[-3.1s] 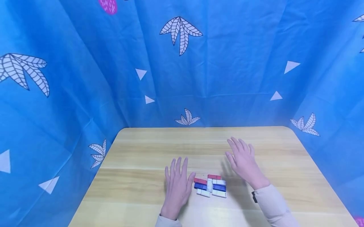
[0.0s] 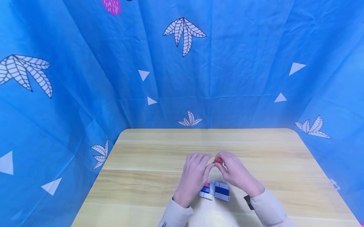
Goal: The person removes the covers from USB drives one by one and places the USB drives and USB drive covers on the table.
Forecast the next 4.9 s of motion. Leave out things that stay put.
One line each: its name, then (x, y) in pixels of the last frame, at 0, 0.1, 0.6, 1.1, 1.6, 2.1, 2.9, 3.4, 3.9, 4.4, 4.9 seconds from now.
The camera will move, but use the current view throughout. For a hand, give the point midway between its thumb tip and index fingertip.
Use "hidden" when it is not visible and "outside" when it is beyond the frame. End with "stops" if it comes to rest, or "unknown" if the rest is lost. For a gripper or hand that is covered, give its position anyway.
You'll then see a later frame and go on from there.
red USB drive: (220, 161) (220, 162) (216, 164) (214, 164) (214, 167) (214, 168) (223, 168) (236, 149) (240, 145) (244, 152) (245, 155)
red USB cap: (216, 160) (216, 160) (213, 163) (211, 163) (208, 164) (206, 165) hidden hidden (176, 150) (179, 150) (180, 151)
right hand: (214, 165) (213, 166) (212, 169) (211, 171) (209, 171) (210, 174) (221, 173) (234, 154) (238, 147) (242, 154) (243, 156)

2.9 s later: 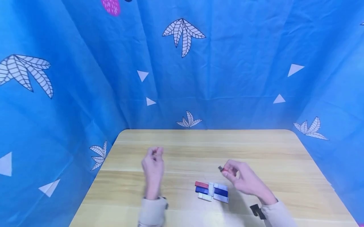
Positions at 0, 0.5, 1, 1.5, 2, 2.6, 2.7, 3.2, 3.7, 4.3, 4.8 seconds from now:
red USB drive: (223, 170) (235, 150) (240, 147) (243, 153) (244, 156) stops
red USB cap: hidden hidden (175, 151) (179, 152) (180, 152) (180, 153) (181, 153) (183, 148) (184, 150) (181, 155) (181, 155)
right hand: (220, 175) (233, 155) (237, 148) (241, 155) (242, 157) (246, 152) (246, 149) (239, 142) (236, 144) (241, 148) (245, 151)

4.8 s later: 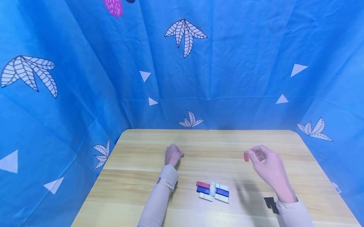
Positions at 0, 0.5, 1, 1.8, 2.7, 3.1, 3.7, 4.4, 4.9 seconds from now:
white USB drive: (224, 187) (224, 187) (224, 187) (224, 187) (219, 186) (219, 187) (219, 186) (222, 166) (223, 160)
white USB cap: (217, 185) (217, 185) (217, 185) (217, 185) (217, 185) (217, 186) (216, 185) (219, 165) (221, 154)
left hand: (179, 156) (177, 150) (176, 149) (165, 168) (167, 172) (167, 172) (169, 172) (174, 168) (185, 165)
right hand: (247, 151) (249, 151) (241, 151) (223, 163) (219, 183) (219, 187) (217, 188) (219, 168) (222, 158)

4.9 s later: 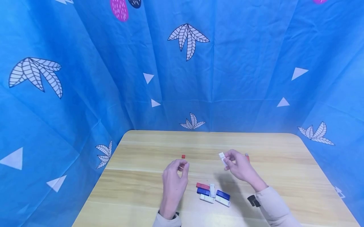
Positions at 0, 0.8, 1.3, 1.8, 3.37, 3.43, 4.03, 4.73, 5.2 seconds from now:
white USB drive: (224, 161) (218, 162) (211, 161) (210, 163) (234, 171) (236, 167) (245, 146) (243, 150) (242, 157)
white USB cap: (222, 155) (215, 157) (208, 161) (207, 162) hidden hidden (170, 144) (173, 149) (176, 151)
left hand: (186, 165) (204, 161) (210, 162) (209, 165) unknown
right hand: (223, 160) (215, 161) (210, 167) (207, 170) (229, 173) (234, 171) (243, 146) (243, 153) (240, 159)

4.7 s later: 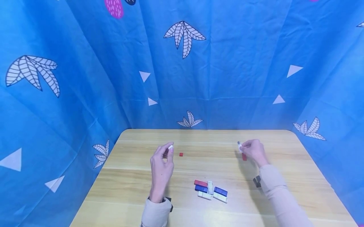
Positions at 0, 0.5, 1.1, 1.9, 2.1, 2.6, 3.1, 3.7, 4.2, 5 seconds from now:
white USB drive: (240, 147) (238, 153) stops
white USB cap: (171, 147) (174, 149) (176, 151) (179, 153) (180, 154) (184, 150) (184, 143) (189, 152) (187, 153) (184, 154)
left hand: (171, 146) (174, 149) (178, 153) (180, 153) (180, 155) (183, 153) (184, 144) (188, 153) (186, 154) (182, 156)
right hand: (240, 149) (237, 155) (240, 158) (235, 164) (235, 162) (233, 156) (230, 152) (229, 155) stops

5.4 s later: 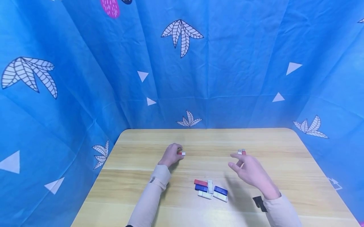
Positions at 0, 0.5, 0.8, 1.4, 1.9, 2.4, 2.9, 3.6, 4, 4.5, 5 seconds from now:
blue USB drive: (221, 190) (221, 190) (221, 190) (219, 190) (218, 190) (218, 186) (220, 165) (214, 159) (213, 160) (212, 162) (209, 164)
left hand: (180, 153) (168, 151) (162, 158) (159, 167) (164, 168) (166, 167) (175, 161) (199, 157) (209, 162) (213, 164) (211, 164)
right hand: (228, 161) (223, 172) (218, 181) (216, 195) (216, 195) (218, 188) (220, 167) (215, 161) (212, 159) (209, 161) (209, 162)

